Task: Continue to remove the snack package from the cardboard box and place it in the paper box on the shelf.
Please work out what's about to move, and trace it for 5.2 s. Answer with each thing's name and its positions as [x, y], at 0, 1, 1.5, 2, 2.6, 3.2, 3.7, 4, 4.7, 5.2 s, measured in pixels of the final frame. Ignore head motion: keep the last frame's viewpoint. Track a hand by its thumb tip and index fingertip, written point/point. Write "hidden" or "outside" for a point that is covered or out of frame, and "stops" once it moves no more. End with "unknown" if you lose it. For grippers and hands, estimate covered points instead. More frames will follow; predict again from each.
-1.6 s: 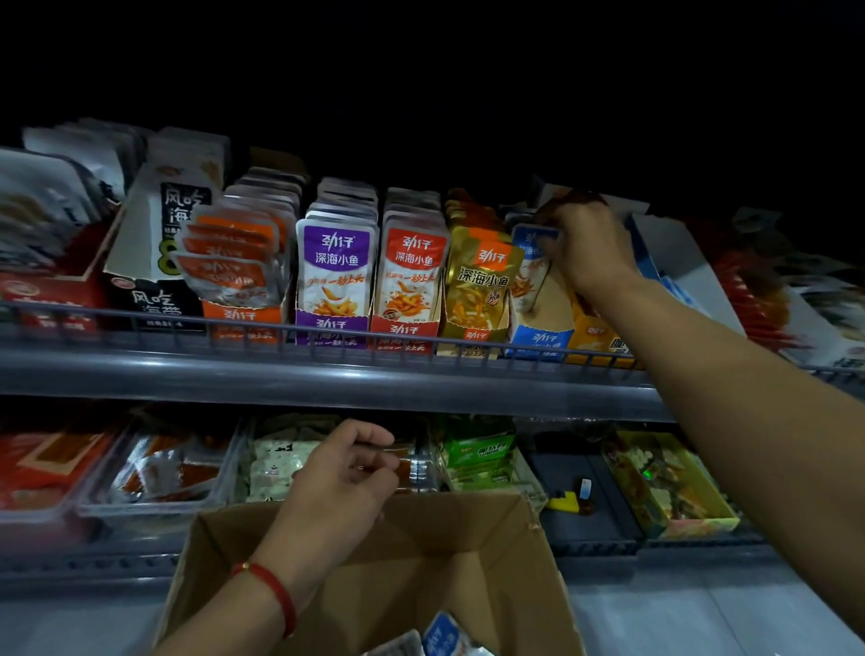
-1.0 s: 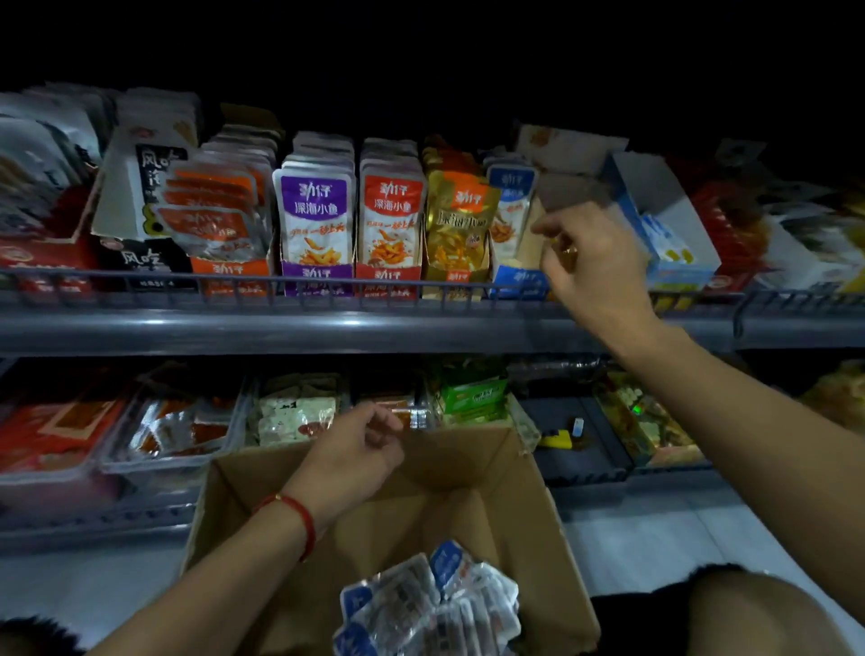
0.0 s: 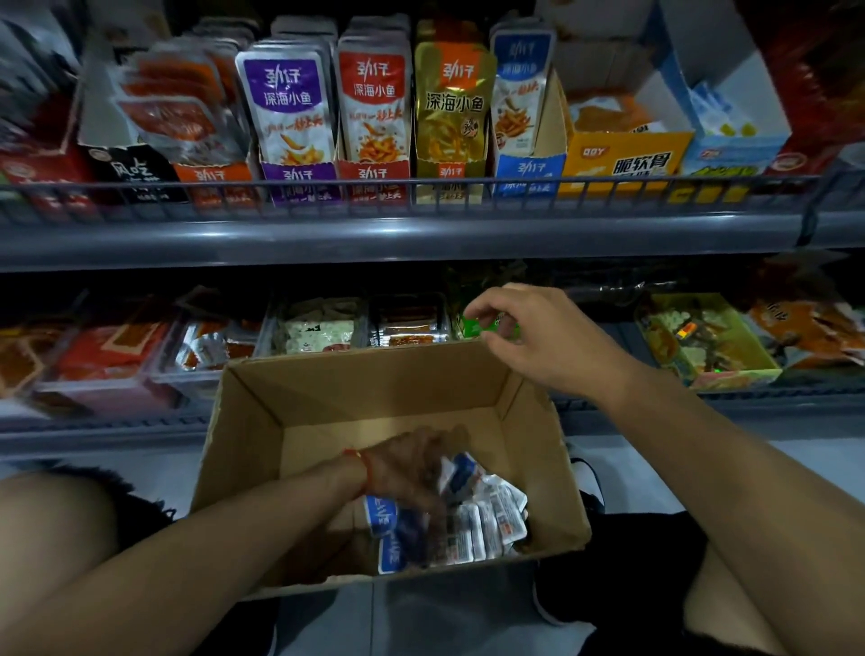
blue and white snack packet: [416, 521] [439, 299] [560, 25] [520, 96] stops
blue and white snack packet: hidden [406, 492] [406, 492] [406, 492] [406, 492] [406, 492] [417, 496] [418, 490] [434, 320] [400, 310]
left hand: [440, 511]/[449, 447] [404, 313]/[402, 307] [353, 292]/[353, 267] [349, 300]/[348, 270] [348, 306]/[345, 276] [371, 352]/[376, 332] [388, 524]/[421, 463] [397, 511]/[419, 459] [397, 321]/[396, 308] [365, 275]/[370, 256]
right hand: [478, 331]/[462, 311] [500, 292]/[500, 284] outside [544, 45]/[539, 29] [540, 41]/[548, 11] [542, 61]/[538, 44] [489, 346]/[471, 336] [484, 373]/[469, 367] [459, 331]/[460, 320] [429, 306]/[425, 291]

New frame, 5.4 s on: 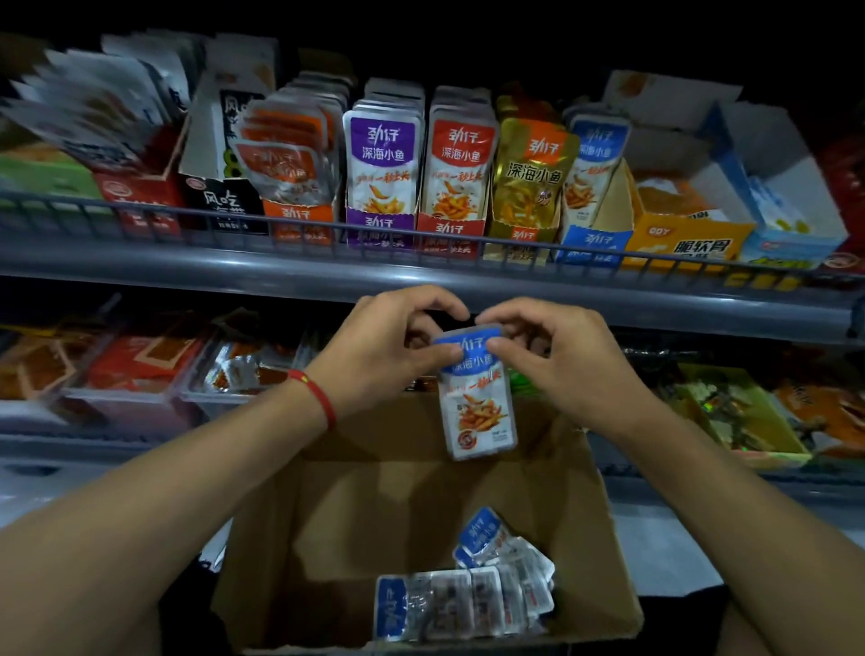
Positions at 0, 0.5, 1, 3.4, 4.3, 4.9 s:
blue and white snack packet: [474, 392] [653, 187] [600, 163] [593, 177] stops
blue and white snack packet: [423, 605] [423, 605] hidden [430, 583] [506, 404] [629, 237]
left hand: [464, 352]/[464, 316] [421, 328]/[430, 302] [417, 331]/[427, 304] [420, 560]/[431, 556] [491, 411]/[490, 382] [454, 369]/[466, 340]
right hand: [490, 345]/[478, 320] [729, 144]/[726, 141] [648, 112]/[645, 115] [510, 394]/[496, 378] [537, 366]/[530, 353] [696, 207]/[699, 194]

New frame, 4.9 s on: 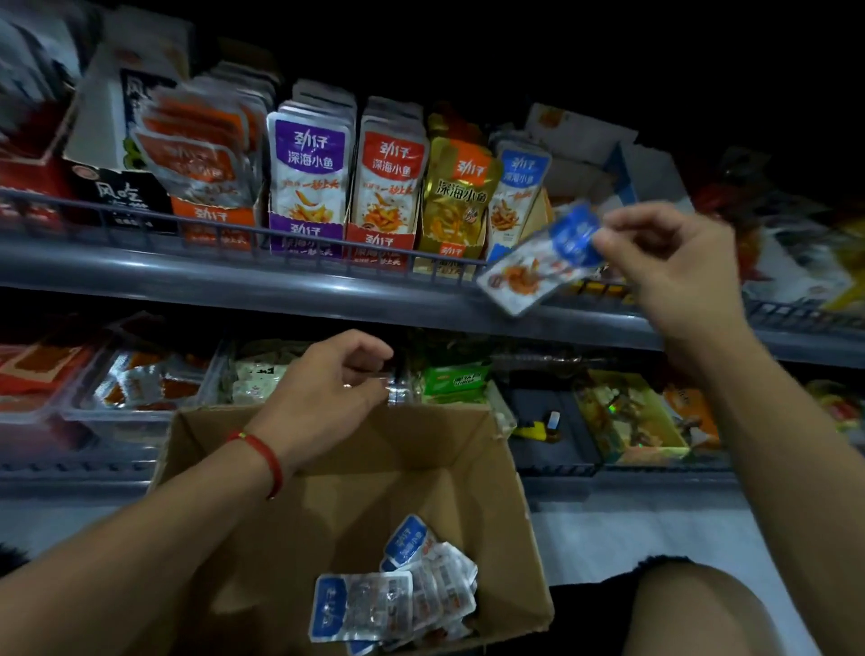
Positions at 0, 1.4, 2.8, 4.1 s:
blue and white snack packet: [543, 260] [516, 199] stops
blue and white snack packet: [361, 606] [361, 606] [361, 606] [373, 620]
left hand: [382, 381]/[394, 352] [357, 340]/[375, 309] [362, 369]/[380, 336] [370, 583]/[378, 584]
right hand: [599, 236]/[601, 224] [530, 161]/[536, 149] [533, 148]/[539, 138] [445, 419]/[431, 406]

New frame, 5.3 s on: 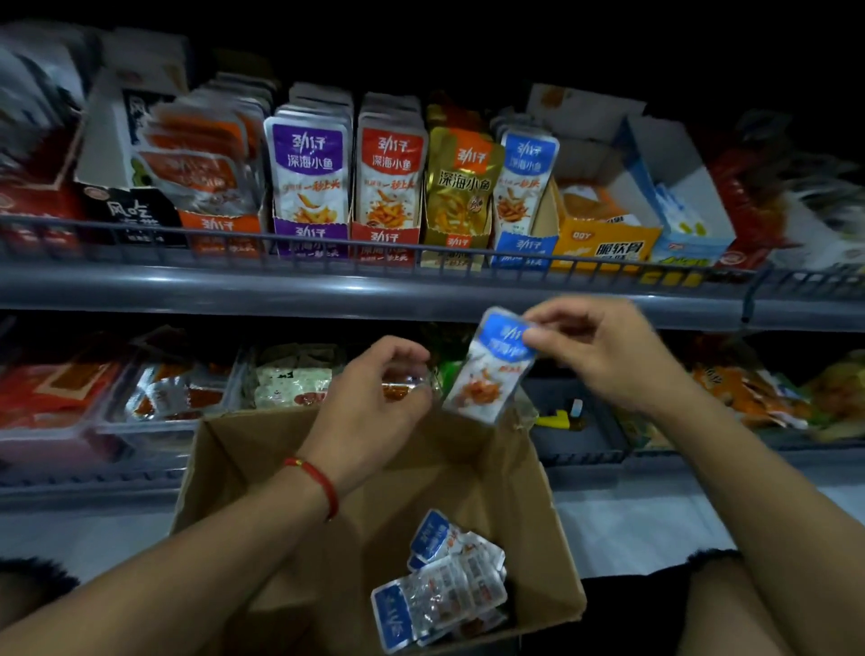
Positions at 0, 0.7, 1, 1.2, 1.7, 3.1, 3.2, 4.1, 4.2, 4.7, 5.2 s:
blue and white snack packet: [491, 365] [527, 173] [522, 180] [522, 183] [523, 188] [523, 188] [523, 188] [523, 188] [523, 188] [523, 188] hidden
blue and white snack packet: [422, 603] [422, 603] [422, 603] [422, 603] [422, 603] [478, 467] [471, 451] [526, 332] [565, 276] [557, 132] [525, 183]
left hand: [428, 390]/[429, 357] [398, 367]/[397, 321] [397, 362]/[396, 315] [397, 362]/[395, 313] [409, 392]/[409, 348] [448, 449]/[453, 443] [444, 426]/[452, 420] [437, 411]/[440, 396] [429, 406]/[434, 393] [410, 403]/[420, 376] [401, 408]/[412, 375]
right hand: [527, 338]/[521, 328] [559, 131]/[554, 126] [549, 145]/[547, 142] [547, 143]/[548, 127] [552, 163]/[551, 150] [465, 407]/[448, 389] [472, 395]/[460, 385] [567, 303]/[567, 308] [614, 242]/[613, 245] [591, 74]/[596, 75] [540, 150]/[540, 149]

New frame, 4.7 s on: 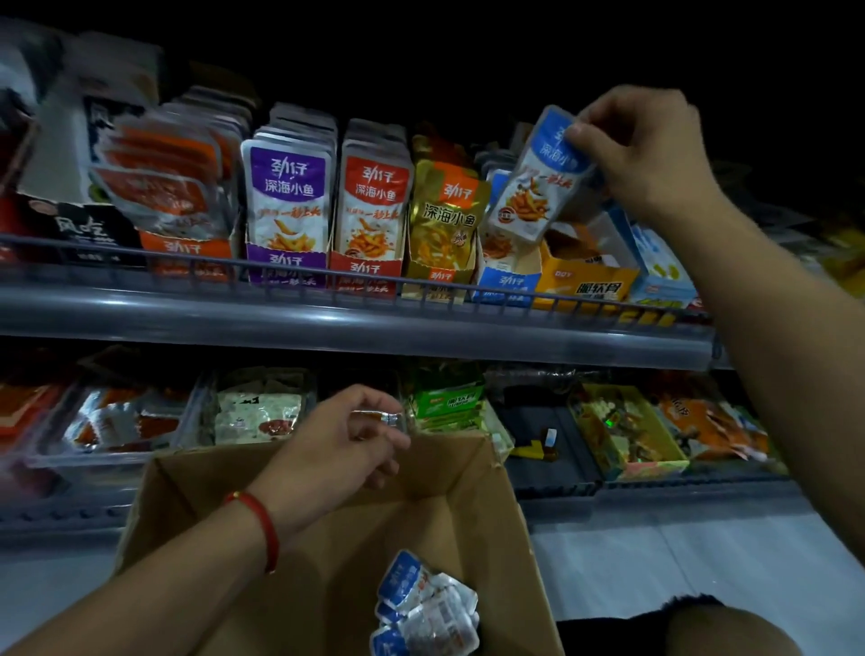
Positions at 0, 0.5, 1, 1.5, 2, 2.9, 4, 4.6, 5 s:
blue and white snack packet: [543, 176] [509, 222] [510, 224] [512, 221] [512, 221] [512, 221] [512, 221] hidden hidden
blue and white snack packet: [426, 630] [426, 630] [426, 630] [426, 630] [438, 639] [446, 499] [565, 255] [513, 225] [511, 225]
left hand: [385, 444]/[397, 416] [375, 451]/[388, 415] [371, 453]/[387, 417] [389, 504]/[408, 493] [411, 634]/[416, 602] [411, 465]/[424, 455] [387, 478]/[400, 443] [376, 468]/[388, 436] [376, 465]/[386, 432]
right hand: [577, 123]/[581, 123] [524, 190]/[523, 188] [544, 185]/[543, 158] [532, 311]/[523, 299] [502, 397]/[489, 392] [446, 438]/[430, 429] [623, 228]/[614, 210] [536, 193]/[529, 182] [532, 198]/[532, 172]

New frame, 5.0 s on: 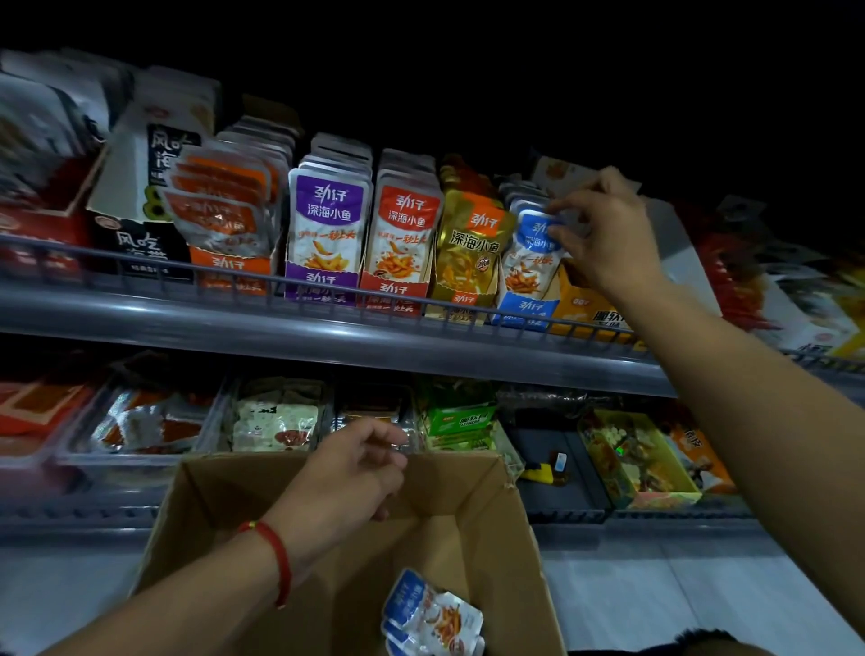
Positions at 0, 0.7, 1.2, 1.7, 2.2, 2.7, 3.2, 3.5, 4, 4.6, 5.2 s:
blue and white snack packet: [434, 614] [434, 614] [434, 614] [434, 614] [443, 622] [467, 501] [441, 477] [496, 388] [549, 238] [535, 256] [542, 259]
left hand: [396, 480]/[406, 447] [402, 486]/[416, 457] [398, 484]/[411, 455] [396, 531]/[416, 515] [424, 648]/[433, 589] [454, 500]/[458, 476] [429, 444]/[442, 406] [404, 426]/[406, 378] [352, 404]/[363, 358] [358, 408]/[370, 362] [381, 489]/[405, 453]
right hand: [554, 228]/[555, 204] [560, 223]/[559, 212] [551, 215]/[549, 203] [564, 293]/[560, 281] [531, 417]/[516, 403] [468, 504]/[454, 472] [469, 432]/[462, 388] [523, 354]/[508, 339] [587, 192]/[581, 181] [554, 234]/[550, 206] [562, 278]/[565, 255]

